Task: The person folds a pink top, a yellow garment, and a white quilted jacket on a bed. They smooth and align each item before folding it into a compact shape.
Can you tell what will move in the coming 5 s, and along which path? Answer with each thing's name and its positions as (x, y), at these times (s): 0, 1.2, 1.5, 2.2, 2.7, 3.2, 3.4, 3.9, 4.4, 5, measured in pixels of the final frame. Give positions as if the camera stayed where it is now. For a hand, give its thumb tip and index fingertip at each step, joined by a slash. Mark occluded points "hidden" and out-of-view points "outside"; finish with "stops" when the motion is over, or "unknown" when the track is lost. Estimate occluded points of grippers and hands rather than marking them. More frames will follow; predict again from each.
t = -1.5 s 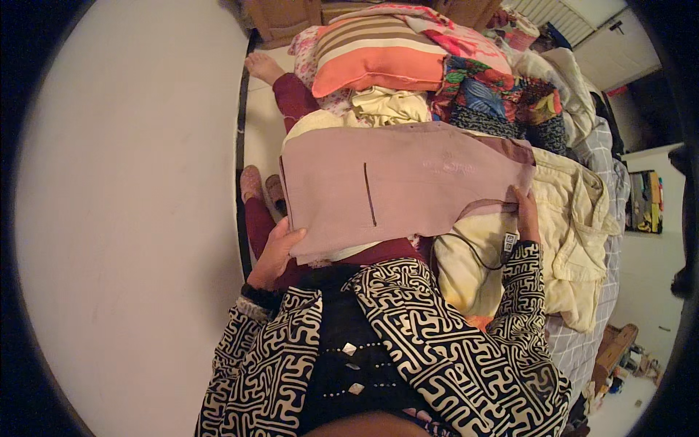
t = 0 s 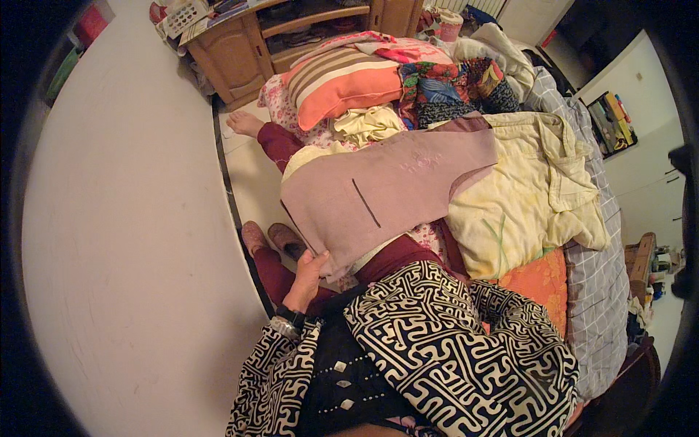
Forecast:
pink sleeveless top: (388, 191) (390, 191) (394, 192) (391, 192) (395, 206) (399, 197) (390, 186) (387, 192) stops
left hand: (326, 252)/(327, 243) (333, 254)/(332, 241) (331, 251)/(329, 238) (321, 228)/(313, 217) (326, 254)/(316, 237) (301, 209)/(295, 197) (291, 216)/(285, 202) (329, 264)/(328, 254) (322, 263)/(321, 256) (327, 268)/(326, 261)

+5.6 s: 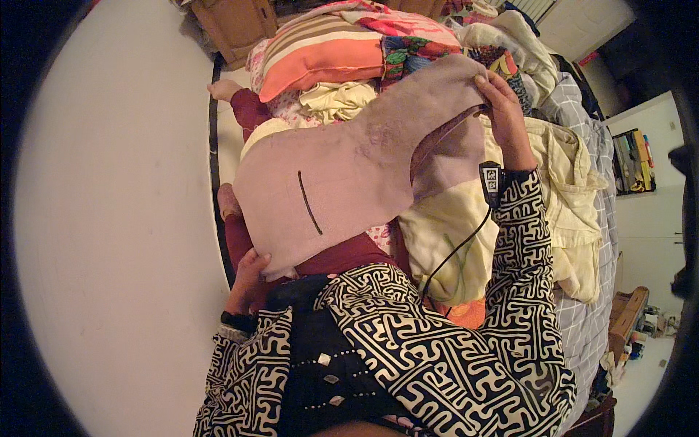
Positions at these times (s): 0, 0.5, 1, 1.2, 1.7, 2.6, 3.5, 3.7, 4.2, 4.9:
left hand: (269, 256)/(277, 247) (272, 255)/(278, 249) (271, 256)/(274, 248) (262, 257)/(257, 244) (258, 267)/(256, 257) (260, 276)/(264, 272) (222, 252)/(230, 258) (241, 262)/(245, 268) (262, 267)/(265, 261) (262, 269)/(264, 259)
right hand: (481, 83)/(472, 76) (436, 158)/(435, 151) (487, 135)/(481, 130) (476, 140)/(472, 133) (470, 145)/(471, 155) (486, 145)/(483, 151) (500, 131)/(495, 134) (498, 136)/(494, 141) (479, 170)/(476, 153) (457, 157)/(455, 135)

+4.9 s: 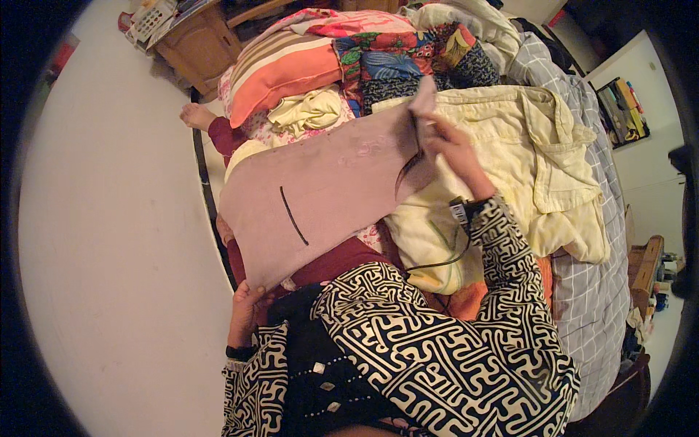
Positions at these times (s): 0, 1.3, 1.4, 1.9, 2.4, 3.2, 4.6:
pink sleeveless top: (330, 188) (326, 192) (326, 191) (317, 189) (308, 148) (303, 144) (304, 143)
left hand: (262, 287)/(263, 278) (260, 294)/(258, 284) (266, 297)/(261, 284) (203, 270)/(201, 256) (111, 168)/(115, 160) (89, 161)/(93, 154) (107, 199)/(111, 191)
right hand: (430, 142)/(423, 120) (439, 116)/(437, 93) (407, 104)/(398, 80) (401, 91)/(394, 84) (449, 30)/(438, 23) (436, 19)/(428, 17) (419, 8)/(410, 14)

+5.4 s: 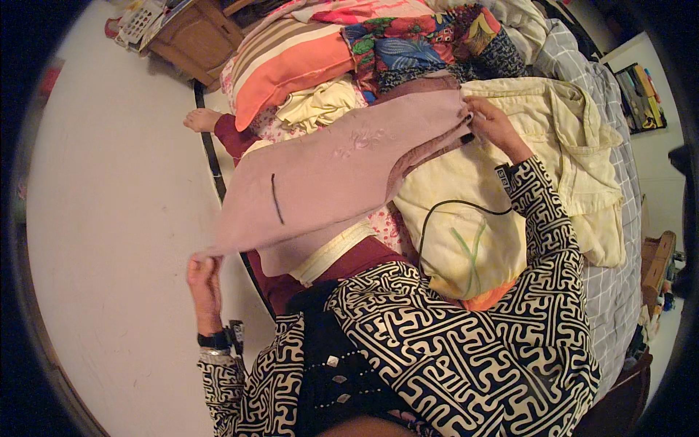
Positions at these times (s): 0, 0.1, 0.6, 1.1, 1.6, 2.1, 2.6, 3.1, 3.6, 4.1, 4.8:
pink sleeveless top: (330, 180) (331, 179) (331, 178) (336, 171) (357, 171) (355, 172) (357, 172) (355, 171) stops
left hand: (207, 260)/(208, 255) (225, 269)/(226, 264) (243, 282)/(243, 276) (248, 281)/(252, 279) (279, 275)/(281, 272) (268, 259)/(281, 253) (259, 227)/(269, 222) (257, 220)/(254, 207) (301, 255)/(295, 227) (300, 246)/(306, 228) (297, 249)/(305, 227)
right hand: (470, 115)/(463, 108) (472, 121)/(465, 113) (481, 113)/(474, 112) (468, 68)/(464, 70) (478, 87)/(479, 90) (481, 89)/(478, 93) (485, 94)/(481, 97) (493, 85)/(487, 82) (457, 148)/(450, 142) (422, 150)/(426, 161) (415, 189)/(410, 190)

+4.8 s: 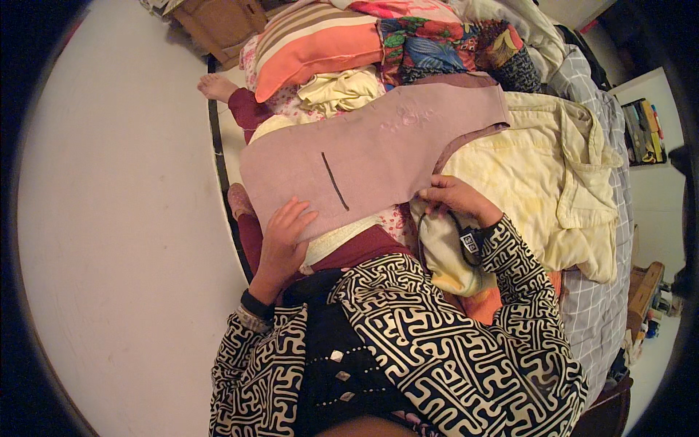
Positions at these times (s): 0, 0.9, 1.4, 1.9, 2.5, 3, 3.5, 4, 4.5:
left hand: (299, 238)/(311, 216) (286, 253)/(291, 240) (292, 262)/(286, 244) (288, 255)/(283, 240) (294, 253)/(284, 232) (292, 247)/(293, 242) (266, 242)/(271, 238) stops
right hand: (424, 189)/(418, 190) (441, 168)/(437, 165) (426, 176)/(423, 176) (428, 172)/(425, 176) (429, 168)/(428, 172) (428, 165)/(427, 168) (438, 161)/(433, 164) (444, 180)/(433, 181) (433, 186)/(429, 187)

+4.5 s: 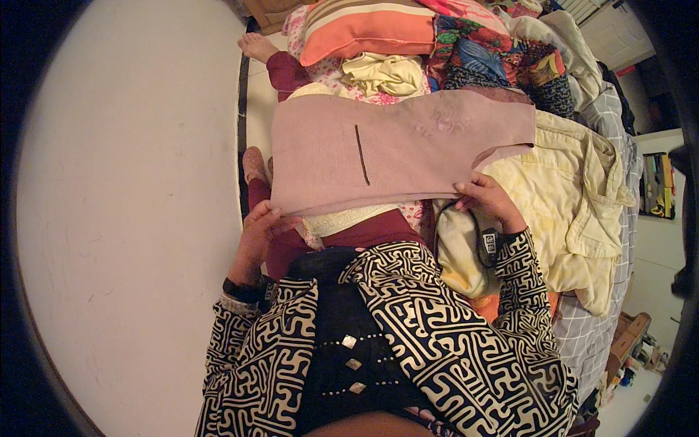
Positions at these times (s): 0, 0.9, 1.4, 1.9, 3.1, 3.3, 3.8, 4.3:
pink sleeveless top: (393, 150) (399, 136) (397, 116) stops
left hand: (277, 208)/(282, 208) (373, 161)/(378, 130) (418, 154)/(424, 132) (420, 149)/(421, 136) (419, 148)/(422, 138) (419, 152)/(421, 143) (418, 153)/(416, 138) (422, 149)/(419, 142)
right hand: (459, 185)/(454, 185) (457, 139)/(457, 149) (452, 153)/(439, 135) (452, 157)/(447, 129) (446, 164)/(441, 137) (446, 163)/(439, 139) (442, 160)/(437, 139) (442, 159)/(440, 149)

